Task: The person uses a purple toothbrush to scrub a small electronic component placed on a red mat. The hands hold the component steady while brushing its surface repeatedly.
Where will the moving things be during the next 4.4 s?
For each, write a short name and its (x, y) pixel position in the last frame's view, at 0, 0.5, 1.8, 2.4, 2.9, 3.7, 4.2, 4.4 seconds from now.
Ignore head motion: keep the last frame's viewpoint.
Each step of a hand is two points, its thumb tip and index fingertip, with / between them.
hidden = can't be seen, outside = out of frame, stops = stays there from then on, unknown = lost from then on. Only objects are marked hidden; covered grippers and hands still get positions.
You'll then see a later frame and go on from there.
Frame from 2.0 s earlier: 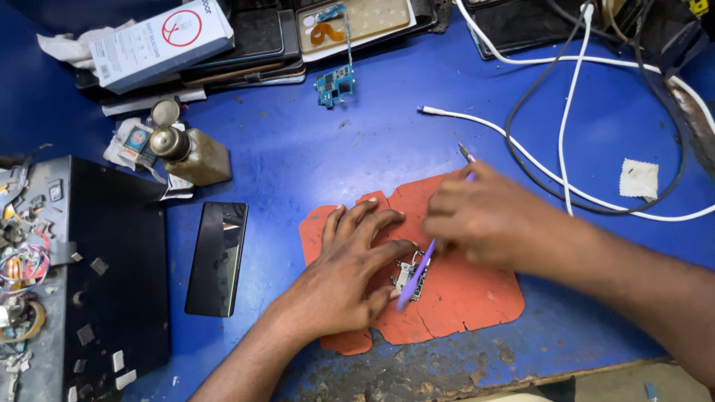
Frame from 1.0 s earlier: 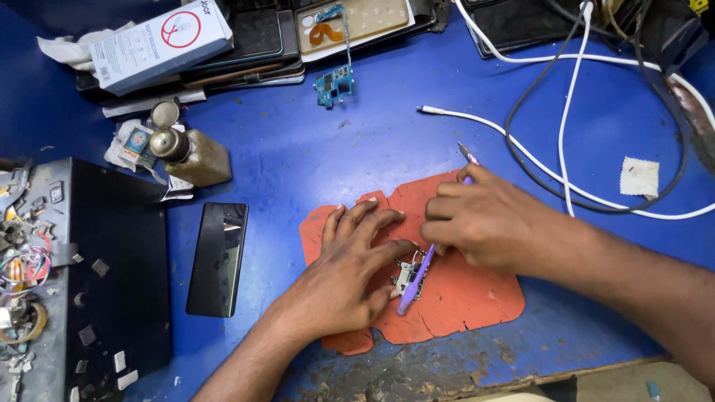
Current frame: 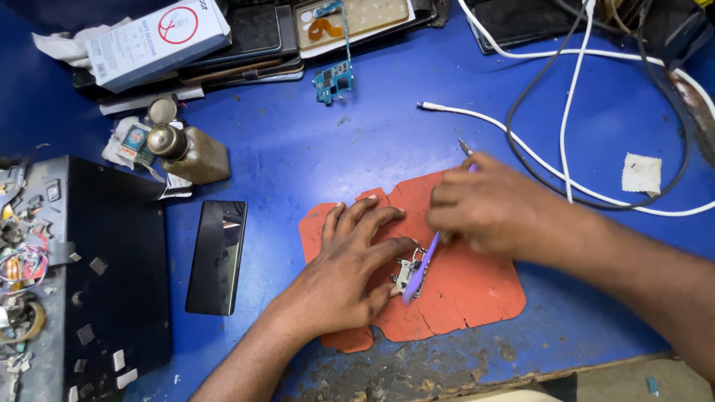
purple toothbrush: (436, 237) (436, 232) (435, 238) (438, 231) (453, 215) (436, 240) (450, 213) (436, 240)
right hand: (461, 230)/(455, 229) (463, 229)/(454, 229) (468, 232)/(453, 228) (467, 227)/(450, 224) (468, 221)/(455, 214) (470, 230)/(452, 225) (468, 219)/(458, 216) (458, 229)/(455, 225)

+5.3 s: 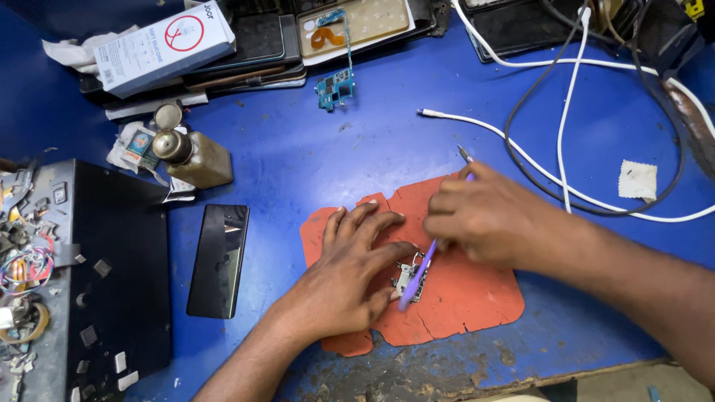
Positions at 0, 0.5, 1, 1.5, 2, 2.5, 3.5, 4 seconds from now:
purple toothbrush: (432, 246) (445, 222) (429, 255) (444, 224) (429, 254) (448, 216) (447, 220) (433, 249)
right hand: (462, 235)/(449, 232) (466, 227)/(451, 224) (460, 241)/(445, 235) (456, 229)/(454, 226) (455, 239)/(440, 233) (455, 220)/(454, 219) (463, 225)/(448, 219) (460, 237)/(453, 235)

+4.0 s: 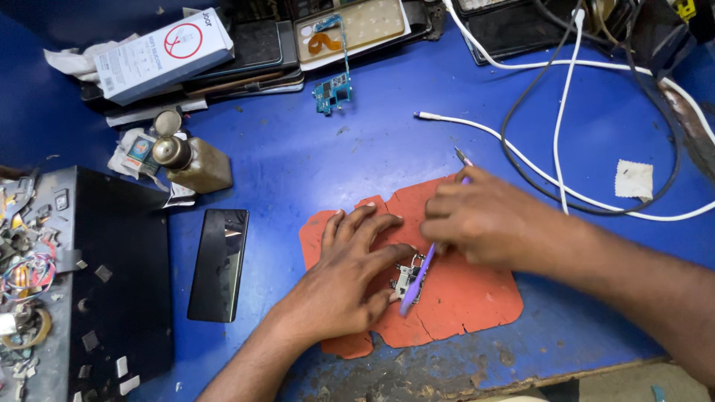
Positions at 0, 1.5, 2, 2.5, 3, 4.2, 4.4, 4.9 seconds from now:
purple toothbrush: (431, 250) (434, 237) (439, 231) (434, 239) (443, 225) (427, 255) (440, 228) (434, 244)

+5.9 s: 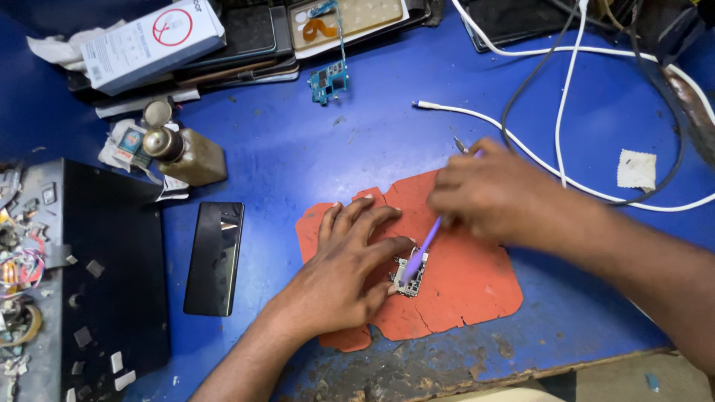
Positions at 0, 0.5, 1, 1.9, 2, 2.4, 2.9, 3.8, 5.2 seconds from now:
purple toothbrush: (437, 223) (432, 242) (450, 210) (441, 220) (441, 217) (428, 245) (443, 216) (436, 227) (427, 245)
right hand: (463, 229)/(445, 224) (469, 232)/(446, 225) (460, 211)/(456, 209) (469, 226)/(444, 222) (468, 225)/(441, 213) (460, 233)/(446, 229) (452, 219)/(450, 218) (465, 233)/(442, 230) (452, 239)/(443, 235)

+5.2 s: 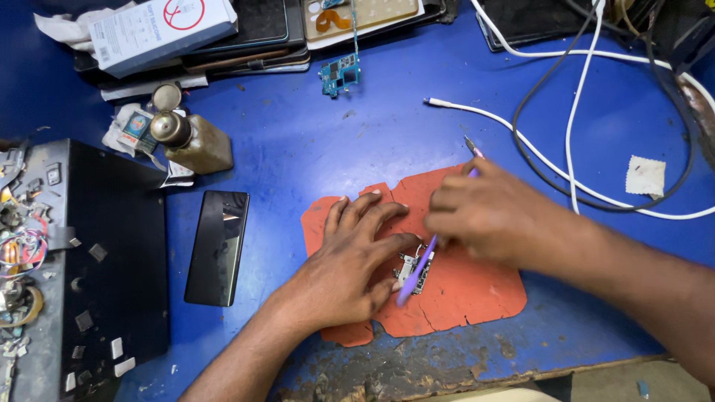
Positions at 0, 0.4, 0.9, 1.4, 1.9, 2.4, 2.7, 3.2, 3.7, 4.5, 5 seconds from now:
purple toothbrush: (432, 242) (428, 160) (194, 103) (195, 109) (389, 129) (456, 218) (452, 228) (456, 216) (455, 217) (445, 239) (459, 218)
right hand: (458, 237)/(449, 233) (447, 158)/(444, 137) (234, 95)/(198, 94) (220, 110)/(197, 106) (407, 126)/(399, 112) (483, 209)/(475, 205) (483, 216)/(465, 210) (475, 216)/(468, 211) (470, 223)/(467, 220) (469, 229)/(465, 225) (468, 221)/(470, 216)

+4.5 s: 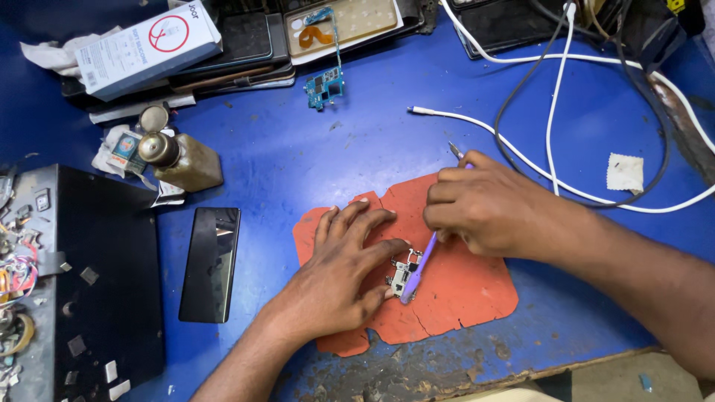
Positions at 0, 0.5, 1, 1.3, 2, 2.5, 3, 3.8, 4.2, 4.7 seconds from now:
purple toothbrush: (433, 237) (447, 216) (443, 222) (438, 222) (442, 211) (427, 242) (438, 219) (429, 239) (440, 216) (426, 242)

